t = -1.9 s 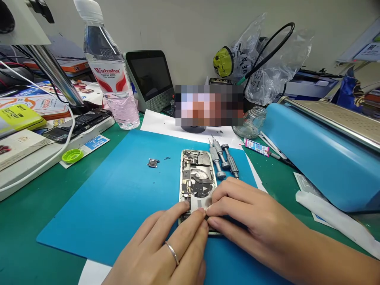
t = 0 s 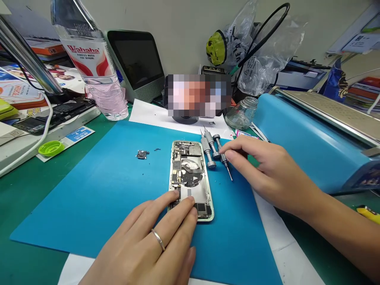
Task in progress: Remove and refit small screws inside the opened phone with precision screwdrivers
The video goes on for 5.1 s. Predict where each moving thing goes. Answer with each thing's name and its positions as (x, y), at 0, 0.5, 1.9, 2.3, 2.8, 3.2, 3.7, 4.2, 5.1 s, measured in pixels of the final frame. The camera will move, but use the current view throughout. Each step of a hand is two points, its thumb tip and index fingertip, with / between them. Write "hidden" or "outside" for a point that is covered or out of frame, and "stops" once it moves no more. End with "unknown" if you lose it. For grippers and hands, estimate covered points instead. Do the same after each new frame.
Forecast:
gray precision screwdriver: (223, 156) (224, 156) (247, 134) (249, 135) (244, 141) (226, 142) (221, 141) stops
gray precision screwdriver: (207, 149) (207, 149) (207, 149) (207, 149) (207, 149) (207, 149) (207, 149) (208, 149) (211, 156)
left hand: (183, 240)/(199, 211) (186, 238)/(203, 208) (186, 233)/(200, 208) (191, 236)/(203, 209) (190, 233)/(200, 207) (191, 233)/(203, 208) (192, 237)/(203, 210) (191, 233)/(201, 208) (189, 233)/(201, 209)
right hand: (226, 151)/(222, 160) (221, 150)/(221, 158) (237, 138)/(232, 138) (241, 139)/(235, 140) (237, 144)/(224, 146) (232, 147)/(217, 149) (217, 158)/(204, 152) (219, 160)/(207, 163) (219, 162)/(208, 170)

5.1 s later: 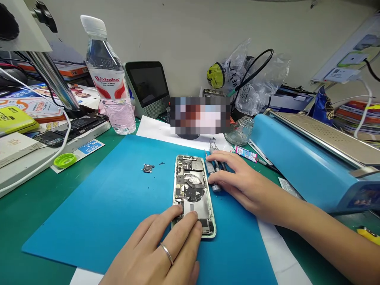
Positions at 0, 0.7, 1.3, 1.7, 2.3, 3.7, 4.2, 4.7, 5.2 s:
gray precision screwdriver: (211, 172) (236, 166) (241, 172) (240, 167) (240, 174) (241, 172) (242, 171) (220, 165) (218, 187)
left hand: (191, 250)/(203, 225) (189, 251)/(205, 222) (195, 263)/(211, 230) (193, 257)/(210, 228) (200, 268)/(210, 228) (201, 260)/(209, 226) (200, 261)/(211, 224) (167, 213)/(175, 196) (176, 212)/(185, 204)
right hand: (219, 178)/(209, 185) (237, 166)/(229, 161) (238, 166)/(231, 151) (232, 171)/(234, 139) (232, 172)/(229, 147) (233, 171)/(236, 142) (233, 171)/(238, 141) (216, 151)/(227, 123) (216, 177)/(225, 146)

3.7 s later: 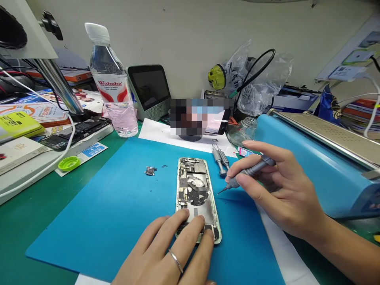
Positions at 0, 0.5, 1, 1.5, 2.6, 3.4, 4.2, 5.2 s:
gray precision screwdriver: (246, 174) (247, 173) (224, 167) (224, 189) (222, 193) stops
left hand: (206, 268)/(214, 231) (205, 268)/(216, 229) (170, 217)/(178, 199) (179, 216)/(189, 208) (179, 223)/(188, 227) (177, 220)/(189, 223) (177, 221)/(185, 231) (177, 220)/(188, 214)
right hand: (238, 173)/(240, 143) (237, 173)/(242, 142) (219, 152)/(230, 124) (221, 179)/(229, 147) (220, 182)/(227, 148) stops

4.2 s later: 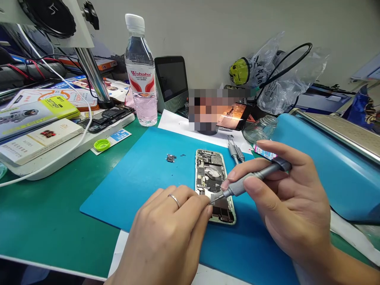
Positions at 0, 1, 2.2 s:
left hand: (201, 202)/(207, 211) (201, 201)/(210, 198) (201, 204)/(209, 205)

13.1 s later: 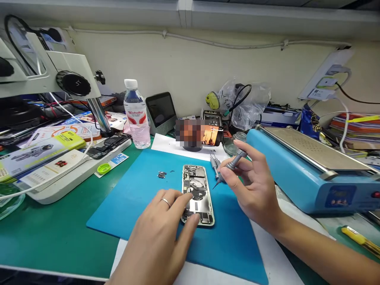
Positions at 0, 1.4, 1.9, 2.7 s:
gray precision screwdriver: (230, 168) (208, 183) (208, 186) (206, 183)
left hand: (192, 211)/(195, 198) (182, 207)/(188, 206) (183, 208)/(189, 214) (184, 206)/(191, 210)
right hand: (222, 167)/(229, 140) (204, 188)/(214, 157) (202, 193)/(211, 161) (203, 187)/(212, 156)

